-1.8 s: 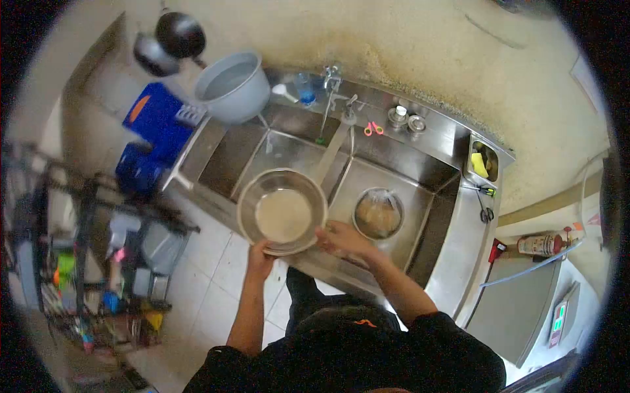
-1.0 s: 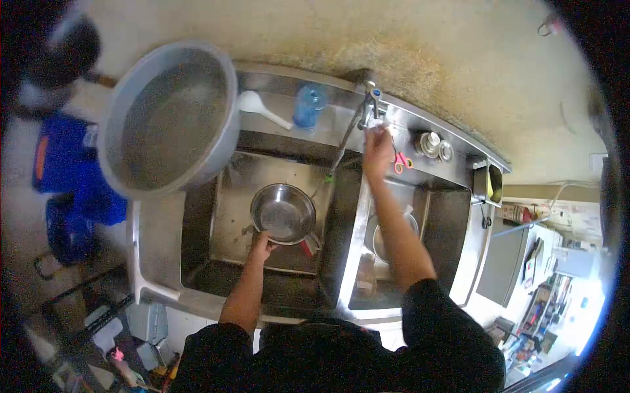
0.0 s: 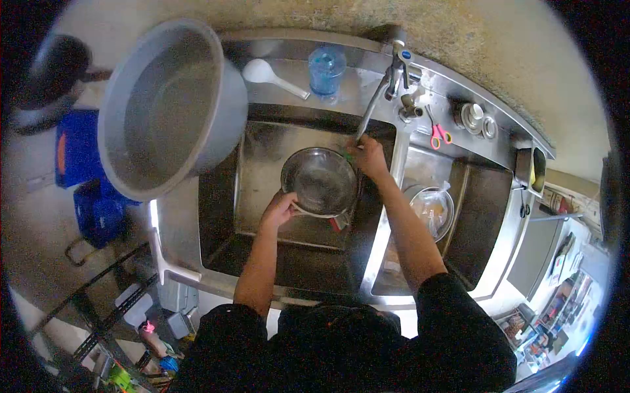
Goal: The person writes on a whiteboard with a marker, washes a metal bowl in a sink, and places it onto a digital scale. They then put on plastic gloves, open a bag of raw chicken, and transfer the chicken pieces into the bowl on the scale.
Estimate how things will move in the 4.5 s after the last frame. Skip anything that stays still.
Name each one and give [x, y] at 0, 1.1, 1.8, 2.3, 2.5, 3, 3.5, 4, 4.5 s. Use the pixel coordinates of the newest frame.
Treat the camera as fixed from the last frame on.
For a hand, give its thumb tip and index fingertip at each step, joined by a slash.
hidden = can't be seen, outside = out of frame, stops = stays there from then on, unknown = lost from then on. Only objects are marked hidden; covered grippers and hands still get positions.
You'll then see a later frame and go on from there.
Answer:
stainless steel bowl: [319, 182] [280, 203] [255, 229] [250, 213] [242, 231] [320, 257] [487, 315] [508, 317] [550, 301]
left hand: [296, 198]/[297, 194] [266, 233]/[248, 222] [248, 262]/[215, 270] [247, 257]/[223, 242] [248, 272]/[219, 263] [299, 301]/[282, 269] [423, 356]/[419, 341] [440, 323]/[433, 315] [481, 312]/[475, 307]
right hand: [346, 151]/[347, 145] [381, 144]/[379, 133] [406, 104]/[413, 83] [407, 103]/[408, 88] [406, 150]/[418, 128] [336, 315]/[330, 303] [486, 353]/[483, 350] [511, 338]/[512, 335] [550, 317]/[551, 315]

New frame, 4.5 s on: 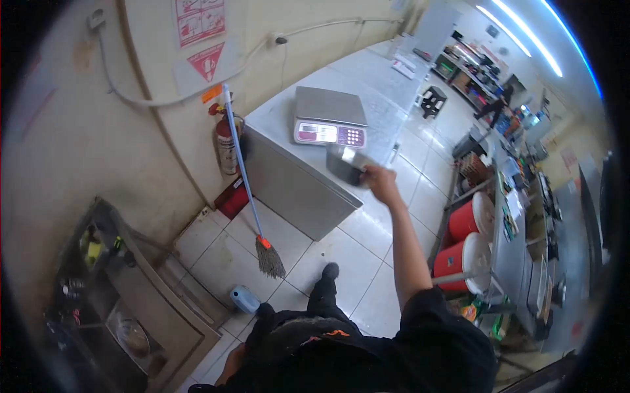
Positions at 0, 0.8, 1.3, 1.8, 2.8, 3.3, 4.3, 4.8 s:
stainless steel bowl: [350, 165] [336, 96] [336, 96] [336, 96] [336, 96] hidden hidden hidden
left hand: [249, 344]/[248, 343] [324, 294]/[322, 296] [322, 291]/[323, 300] [317, 307]/[315, 310] [405, 225]/[402, 225] [414, 198]/[407, 200] [467, 161]/[464, 164] [509, 165]/[509, 167]
right hand: [364, 176]/[364, 171] [364, 118]/[364, 107] [365, 152]/[368, 134] [364, 154]/[367, 136] [412, 291]/[407, 295] [436, 263]/[434, 266] [496, 190]/[493, 192] [517, 188]/[517, 189]

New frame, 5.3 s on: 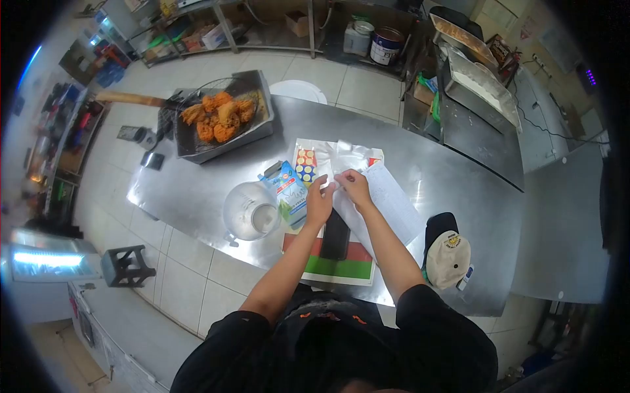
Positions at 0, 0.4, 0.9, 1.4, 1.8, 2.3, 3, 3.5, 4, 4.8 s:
clear plastic glove: [335, 169] [359, 150] [343, 232] [306, 314] [287, 370] outside [130, 362] [109, 312] [85, 274] [59, 204]
left hand: [332, 185]/[326, 177] [351, 179]/[345, 169] [332, 216]/[329, 216] [270, 305]/[264, 306] [299, 366]/[274, 343] outside/[207, 392] [124, 357]/[123, 353] [104, 311]/[106, 311] [85, 283]/[87, 283] [62, 214]/[64, 214]
right hand: [337, 179]/[339, 177] [359, 169]/[357, 164] [357, 229]/[363, 195] [349, 293]/[341, 287] [312, 381]/[310, 379] outside [130, 345]/[126, 338] [111, 306]/[108, 300] [84, 264]/[87, 265] [59, 199]/[60, 197]

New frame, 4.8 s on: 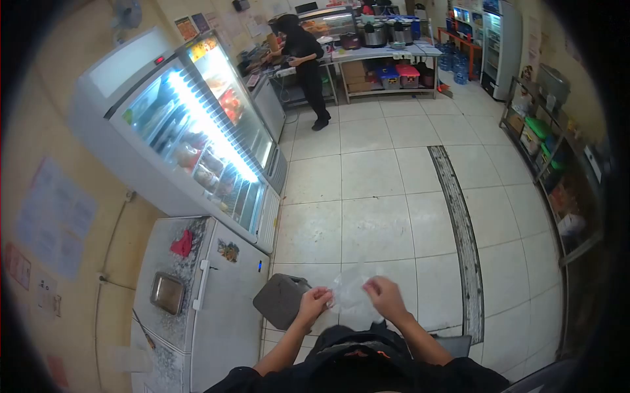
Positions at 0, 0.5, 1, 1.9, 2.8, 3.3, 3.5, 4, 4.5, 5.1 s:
clear plastic glove: [352, 292] [358, 196] [353, 154] [355, 136] [301, 130] [281, 255] [288, 318] outside outside hidden
left hand: [332, 293]/[332, 292] [345, 203]/[341, 200] [346, 154]/[343, 155] [349, 127]/[347, 128] [304, 150]/[299, 160] [296, 283]/[294, 285] [308, 339]/[305, 347] outside outside unknown
right hand: [366, 289]/[370, 282] [358, 195]/[359, 197] [356, 149]/[360, 146] [361, 139]/[361, 138] [301, 121]/[293, 131] [278, 232]/[276, 249] [285, 300]/[284, 313] outside outside unknown

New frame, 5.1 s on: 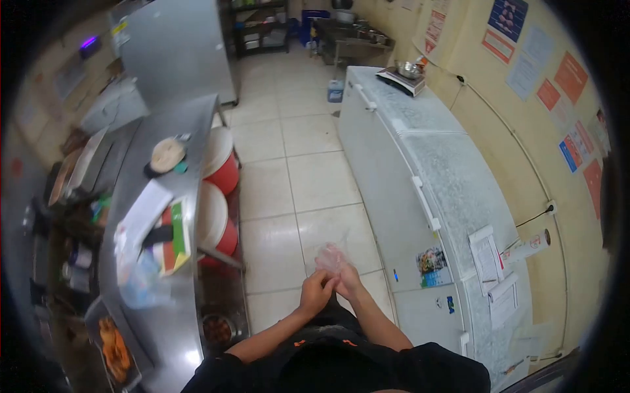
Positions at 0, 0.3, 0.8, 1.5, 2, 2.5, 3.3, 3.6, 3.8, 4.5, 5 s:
clear plastic glove: [332, 257] [341, 157] [312, 78] [317, 33] [314, 22] [321, 17] hidden hidden hidden hidden hidden
plastic bag of raw chicken: hidden hidden hidden hidden hidden hidden [332, 44] [332, 44] [332, 44] [335, 42] [344, 15]
left hand: [338, 280]/[335, 276] [342, 172]/[340, 173] [316, 85]/[314, 88] [316, 37]/[315, 37] [311, 25]/[311, 25] [315, 19]/[315, 20] [305, 36]/[304, 39] [312, 31]/[311, 33] [316, 25]/[316, 27] [341, 26]/[341, 27] [346, 2]/[346, 3]
right hand: [345, 248]/[326, 248] [356, 149]/[337, 150] [321, 74]/[308, 77] [326, 32]/[319, 31] [320, 22]/[317, 22] [326, 15]/[325, 18] [336, 32]/[338, 33] [329, 41]/[330, 43] [330, 36]/[330, 37] [342, 31]/[344, 33] [343, 15]/[349, 15]

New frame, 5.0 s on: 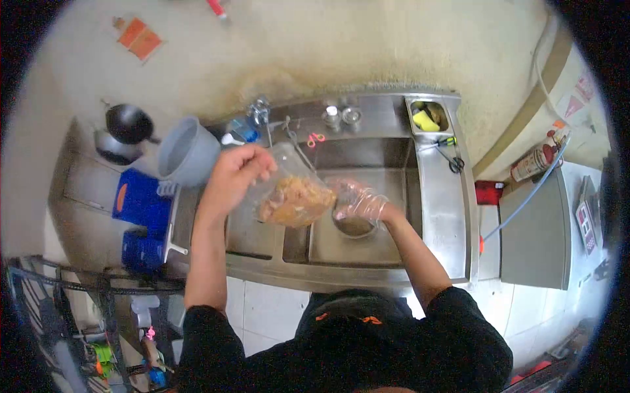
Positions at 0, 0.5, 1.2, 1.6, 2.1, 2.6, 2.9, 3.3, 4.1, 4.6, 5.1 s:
plastic bag of raw chicken: [293, 195] [307, 138] [341, 151] [355, 154] [362, 176] [362, 223] [365, 234] [323, 259] [314, 244] [314, 241] [327, 228]
pink-handled scissors: [314, 139] [314, 139] [314, 139] [314, 139] [314, 139] [314, 139] [314, 139] [314, 139] [311, 134] [318, 135] [353, 162]
left hand: [269, 158]/[271, 169] [237, 42]/[231, 26] [364, 199]/[347, 163] [372, 178]/[354, 148] [379, 192]/[356, 172] [361, 238]/[349, 213] [334, 238]/[340, 191] [305, 243]/[306, 236] [295, 213]/[297, 209] [298, 218]/[302, 214] [314, 200]/[315, 200]
right hand: [339, 220]/[333, 181] [333, 198]/[322, 157] [370, 195]/[370, 161] [375, 199]/[376, 153] [387, 172]/[374, 132] [373, 214]/[358, 205] [347, 242]/[326, 241] [307, 176]/[301, 168] [312, 137]/[314, 137] [321, 134]/[322, 135] [353, 160]/[355, 159]

